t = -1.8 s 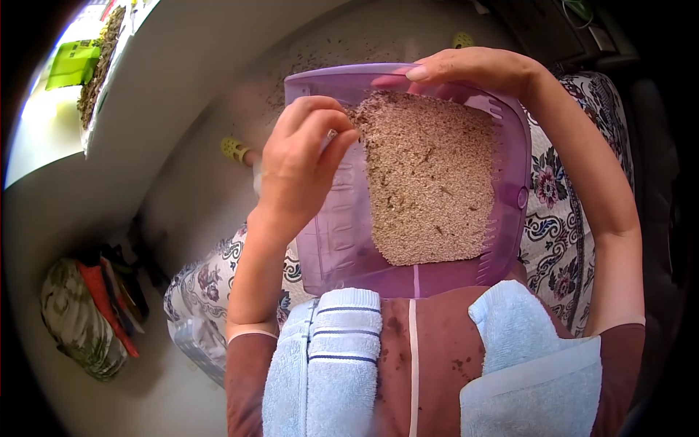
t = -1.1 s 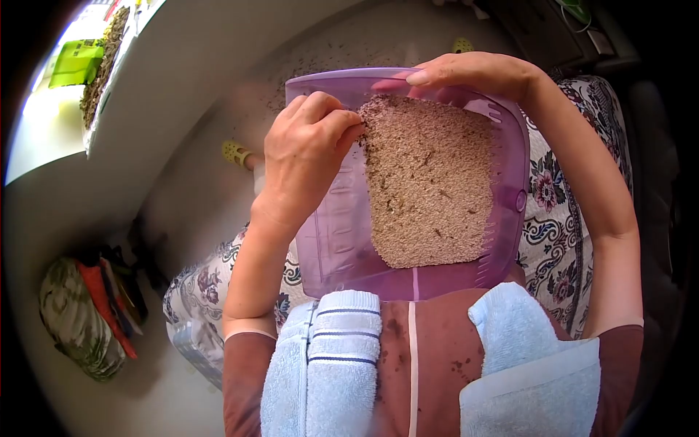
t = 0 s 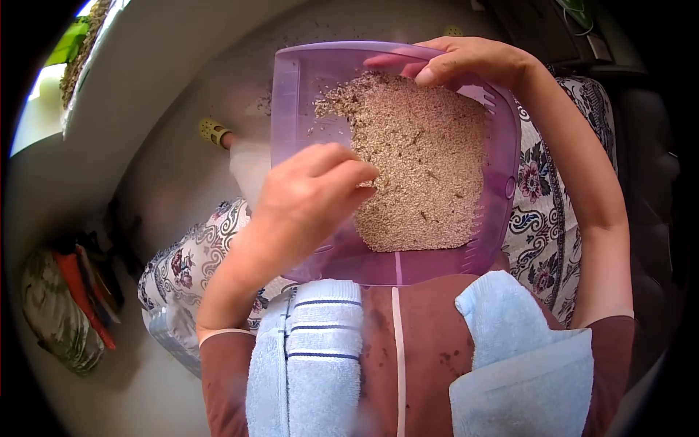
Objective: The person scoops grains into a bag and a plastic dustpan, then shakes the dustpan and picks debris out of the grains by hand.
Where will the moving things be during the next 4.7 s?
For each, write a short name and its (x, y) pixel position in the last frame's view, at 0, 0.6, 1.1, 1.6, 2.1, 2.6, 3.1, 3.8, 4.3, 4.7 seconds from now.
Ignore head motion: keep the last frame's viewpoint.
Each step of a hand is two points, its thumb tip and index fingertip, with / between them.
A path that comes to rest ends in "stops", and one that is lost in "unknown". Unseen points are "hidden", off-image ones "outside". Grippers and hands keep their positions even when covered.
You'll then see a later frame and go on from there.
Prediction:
purple plastic dustpan with grains: (393, 163) (409, 162) (412, 165) (413, 164) (415, 165) (416, 165) (419, 169) stops
left hand: (358, 187)/(363, 166) (399, 179)/(402, 172) (260, 76)/(255, 45) (440, 180)/(446, 172) (307, 95)/(314, 76) (433, 145)/(431, 134) (387, 126)/(394, 112) (426, 224)/(439, 220) (409, 200)/(429, 187) (419, 188)/(439, 175)
right hand: (420, 84)/(379, 69) (438, 83)/(392, 66) (443, 88)/(395, 66) (441, 88)/(394, 67) (440, 88)/(396, 67) (446, 85)/(395, 66) (450, 87)/(396, 66) (454, 88)/(398, 65) (454, 89)/(399, 66) (446, 92)/(394, 70)

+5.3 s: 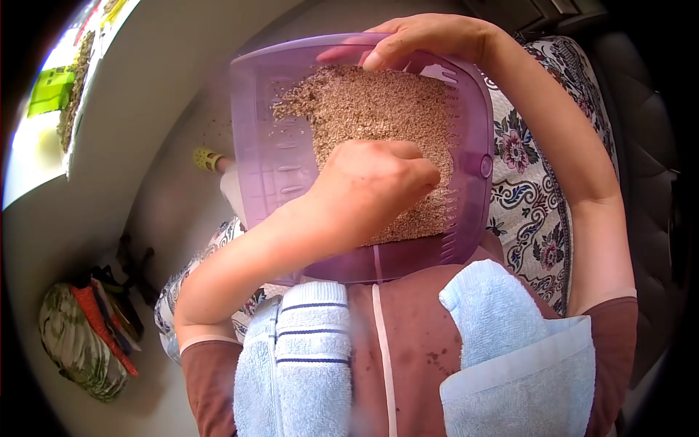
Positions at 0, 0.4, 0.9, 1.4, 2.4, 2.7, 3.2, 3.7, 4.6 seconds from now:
purple plastic dustpan with grains: (363, 154) (354, 157) (353, 154) (351, 151) (244, 84) (233, 98) (238, 86) (239, 82) (250, 102)
left hand: (416, 190)/(419, 184) (222, 119)/(225, 101) (334, 184)/(327, 174) (310, 171)/(307, 164) (166, 145)/(192, 109) (155, 156)/(175, 123) (151, 160)/(157, 125) (141, 155)/(150, 118) (165, 154)/(172, 124)
right hand: (368, 69)/(328, 65) (359, 72)/(323, 63) (358, 68)/(322, 62) (371, 65)/(335, 57) (332, 20)/(319, 5) (330, 32)/(315, 20) (364, 30)/(340, 11) (367, 29)/(341, 17) (346, 31)/(330, 18)

